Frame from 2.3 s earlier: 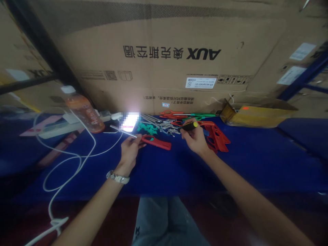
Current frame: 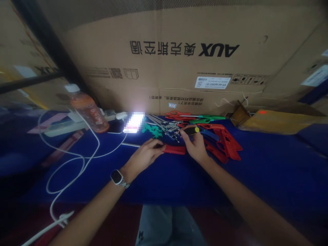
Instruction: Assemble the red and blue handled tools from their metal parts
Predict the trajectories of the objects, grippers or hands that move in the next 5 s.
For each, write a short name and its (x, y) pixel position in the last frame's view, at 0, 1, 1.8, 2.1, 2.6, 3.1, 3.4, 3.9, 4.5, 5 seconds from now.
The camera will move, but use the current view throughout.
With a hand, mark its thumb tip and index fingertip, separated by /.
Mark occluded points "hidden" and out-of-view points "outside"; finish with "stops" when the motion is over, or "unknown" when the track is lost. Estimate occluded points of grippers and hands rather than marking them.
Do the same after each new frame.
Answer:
red utility lighter with metal nozzle: (164, 148) (159, 143) (162, 144) stops
black and yellow screwdriver: (190, 131) (193, 126) (196, 123) (197, 119) (189, 118) (184, 119) (184, 119) (182, 120) (181, 121) (184, 122)
left hand: (164, 152)/(170, 150) (160, 149)/(162, 145) (172, 138)/(171, 140) (178, 137)/(178, 138) (177, 146)/(178, 143) stops
right hand: (180, 131)/(182, 131) (187, 122)/(188, 126) (189, 121)/(190, 125) (187, 120)/(191, 121) (180, 119)/(183, 119) (176, 121)/(179, 119) (176, 122)/(178, 119) (174, 125)/(176, 119) (175, 134)/(176, 132) (174, 134)/(181, 134)

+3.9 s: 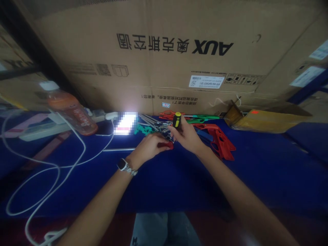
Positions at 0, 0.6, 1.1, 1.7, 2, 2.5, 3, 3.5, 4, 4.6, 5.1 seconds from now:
black and yellow screwdriver: (176, 122) (175, 122) (178, 124) (177, 122) (178, 124) (178, 124) (179, 125) (187, 126) (172, 122) (179, 124) (178, 123)
right hand: (168, 128)/(169, 120) (169, 137)/(170, 134) (168, 137)/(175, 136) (168, 137)/(174, 135) (170, 137)/(171, 138) (170, 137)/(169, 136) (168, 137)/(173, 135) (179, 125)/(173, 121) (175, 122)/(167, 126) (174, 132)/(171, 130) (172, 132)/(170, 129)

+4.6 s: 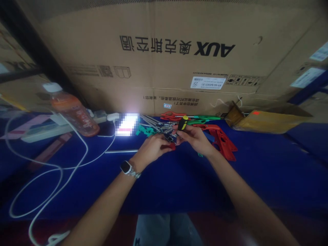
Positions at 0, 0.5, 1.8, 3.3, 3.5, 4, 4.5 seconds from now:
red utility lighter with metal nozzle: (160, 147) (160, 147) (161, 148) (160, 148) (160, 148) (141, 152) (149, 144)
black and yellow screwdriver: (181, 125) (180, 124) (179, 125) (180, 131) (180, 133) stops
left hand: (172, 150)/(175, 147) (172, 150)/(174, 147) (172, 150)/(174, 147) (172, 150)/(173, 146) (171, 151)/(172, 146) (115, 152)/(122, 151) (134, 139)/(137, 144)
right hand: (177, 133)/(174, 131) (175, 133)/(172, 130) (174, 134)/(172, 133) (178, 134)/(181, 136) (178, 136)/(182, 133) (145, 154)/(146, 149) (151, 148)/(152, 148)

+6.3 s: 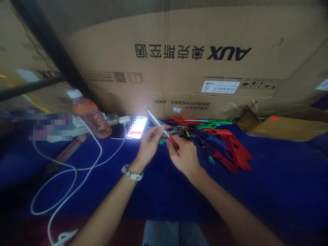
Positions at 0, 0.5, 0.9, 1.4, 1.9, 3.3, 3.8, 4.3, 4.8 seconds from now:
red utility lighter with metal nozzle: (171, 139) (172, 150) (163, 151) (148, 157) (151, 158) (154, 147) stops
small green collar: hidden hidden hidden hidden hidden (182, 123) (160, 139) (158, 140) (156, 139)
left hand: (167, 128)/(170, 130) (172, 135)/(174, 136) (165, 136)/(165, 136) (154, 140)/(155, 142) (158, 141)/(160, 146) (165, 144)/(162, 148) (166, 144)/(161, 145) (166, 148)/(155, 142) (163, 148)/(151, 135)
right hand: (168, 141)/(167, 143) (165, 140)/(162, 141) (158, 149)/(159, 148) (173, 145)/(170, 144) (165, 140)/(166, 138) (183, 118)/(184, 123) (159, 133)/(163, 139) (156, 136)/(159, 145) (153, 140)/(153, 145)

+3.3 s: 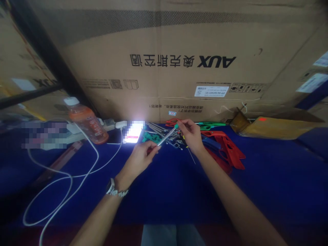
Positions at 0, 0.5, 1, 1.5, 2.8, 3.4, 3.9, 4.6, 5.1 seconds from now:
red utility lighter with metal nozzle: (150, 151) (150, 150) (150, 151) (148, 150) (162, 141) (179, 139) (172, 124) (177, 125) (177, 125)
small green collar: (176, 126) (156, 143) (154, 144) (152, 143) (158, 129) (173, 133) hidden hidden hidden
left hand: (161, 147)/(159, 152) (162, 148)/(157, 149) (163, 151)/(151, 146) (159, 151)/(148, 139) (160, 126)/(162, 129) (175, 127)/(174, 135) (160, 120)/(161, 122) (173, 128)/(174, 129) (203, 149)/(205, 149)
right hand: (177, 121)/(179, 127) (155, 137)/(159, 143) (152, 140)/(156, 148) (149, 144)/(149, 149) (160, 152)/(161, 153) (186, 149)/(185, 141) (178, 127)/(176, 122) (196, 129)/(192, 128) (220, 162)/(218, 155)

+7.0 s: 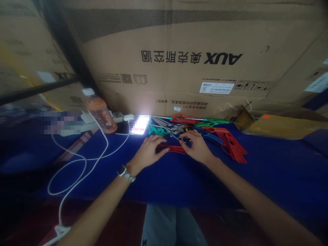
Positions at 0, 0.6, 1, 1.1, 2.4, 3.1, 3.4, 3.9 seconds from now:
metal nozzle tube with wires: hidden (159, 121) (159, 122) (158, 121) (181, 103) (193, 90) (200, 79) (205, 77)
tangled metal tubes with wires: hidden hidden hidden (157, 127) (167, 126) (165, 110) (162, 116) (159, 109)
left hand: (166, 147)/(167, 142) (157, 129)/(159, 131) (157, 131)/(159, 133) (157, 131)/(158, 133) (164, 130)/(168, 130) (166, 111)/(167, 111) (163, 116)/(162, 116) (163, 109)/(160, 109)
right hand: (181, 141)/(179, 139) (161, 124)/(163, 122) (162, 127)/(164, 125) (161, 124)/(163, 124) (179, 110)/(181, 114) (190, 100)/(190, 104) (191, 90)/(191, 93) (195, 88)/(198, 92)

